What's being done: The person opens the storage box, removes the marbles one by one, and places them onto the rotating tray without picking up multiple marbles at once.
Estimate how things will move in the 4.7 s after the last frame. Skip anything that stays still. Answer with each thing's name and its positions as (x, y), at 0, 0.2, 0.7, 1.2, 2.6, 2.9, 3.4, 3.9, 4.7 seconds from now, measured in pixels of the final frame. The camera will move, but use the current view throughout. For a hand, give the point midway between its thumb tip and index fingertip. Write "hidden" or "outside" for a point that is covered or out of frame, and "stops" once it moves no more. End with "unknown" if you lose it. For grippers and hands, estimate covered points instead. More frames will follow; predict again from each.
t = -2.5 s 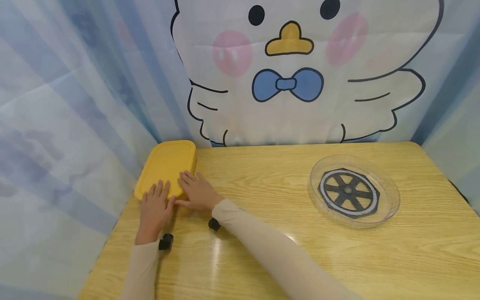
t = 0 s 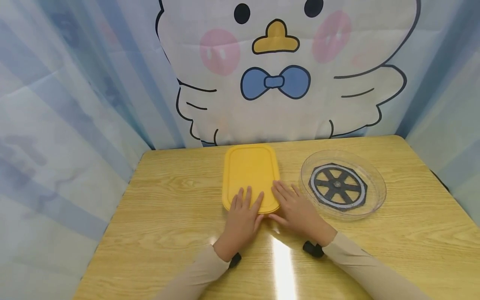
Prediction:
yellow box lid: (251, 177) (254, 176) (255, 177) (254, 176) (181, 158) (175, 172) (174, 179) (179, 182) (179, 182)
left hand: (264, 203) (267, 203) (261, 207) (258, 210) (163, 171) (149, 187) (149, 197) (141, 203) (214, 169)

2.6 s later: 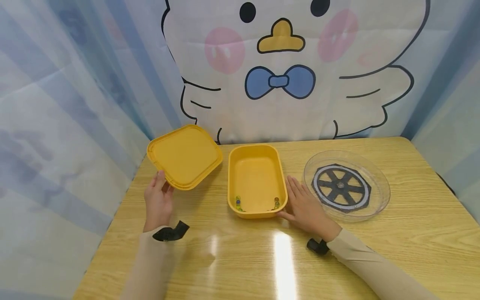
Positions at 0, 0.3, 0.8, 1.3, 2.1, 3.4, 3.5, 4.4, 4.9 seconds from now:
yellow box lid: (185, 156) (179, 170) (177, 176) (183, 180) stops
olive green marble: (238, 197) (238, 197) (238, 197) (238, 197) (238, 197) (238, 197) (238, 197) (241, 199) (245, 190)
left hand: (167, 169) (153, 184) (153, 194) (144, 199) (217, 168) (238, 168) (238, 168) (237, 164) (237, 164)

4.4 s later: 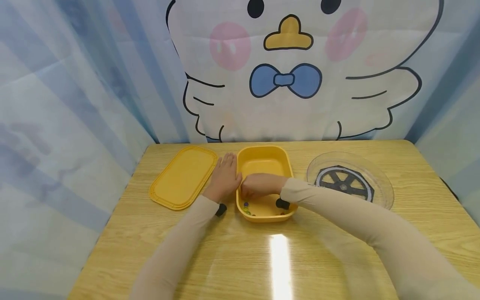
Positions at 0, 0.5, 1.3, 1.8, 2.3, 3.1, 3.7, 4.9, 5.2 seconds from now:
olive green marble: (245, 199) (249, 190) (314, 160) (332, 167) (334, 173) stops
right hand: (248, 199) (251, 191) (313, 162) (332, 168) (333, 172) (333, 173) (306, 161) (246, 204) (246, 204)

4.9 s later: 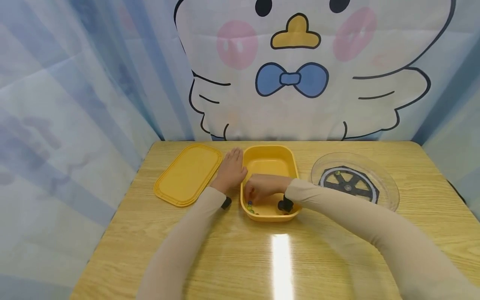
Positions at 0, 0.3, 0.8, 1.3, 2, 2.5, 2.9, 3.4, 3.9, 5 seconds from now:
blue marble: (250, 203) (250, 202) (251, 200) (278, 171) (337, 159) (350, 166) (352, 172) (352, 176) stops
right hand: (250, 202) (250, 203) (251, 198) (278, 173) (336, 161) (350, 167) (352, 173) (351, 177) (350, 177) (290, 168)

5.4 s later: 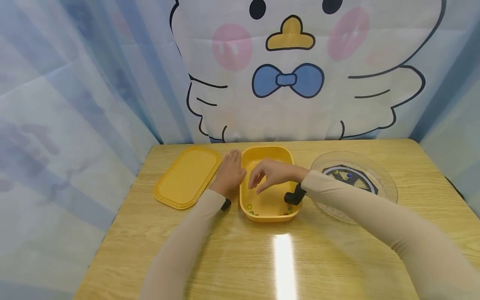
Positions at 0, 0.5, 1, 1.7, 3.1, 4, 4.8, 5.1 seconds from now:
yellow marble: (250, 206) (250, 206) (250, 207) (250, 210) (302, 166) (335, 183) (333, 190) (333, 190)
right hand: (255, 190) (250, 201) (250, 207) (250, 211) (301, 166) (336, 184) (334, 191) (334, 189)

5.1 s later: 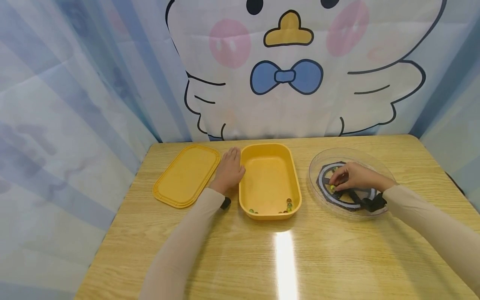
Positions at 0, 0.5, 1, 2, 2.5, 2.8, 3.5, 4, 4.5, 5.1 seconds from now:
green marble: (251, 210) (251, 210) (251, 210) (251, 208) (252, 204) (261, 189) (325, 165) (336, 173) (334, 176) (335, 177)
right hand: (333, 187) (306, 168) (257, 195) (253, 211) (251, 202) (260, 190) (323, 167) (337, 174) stops

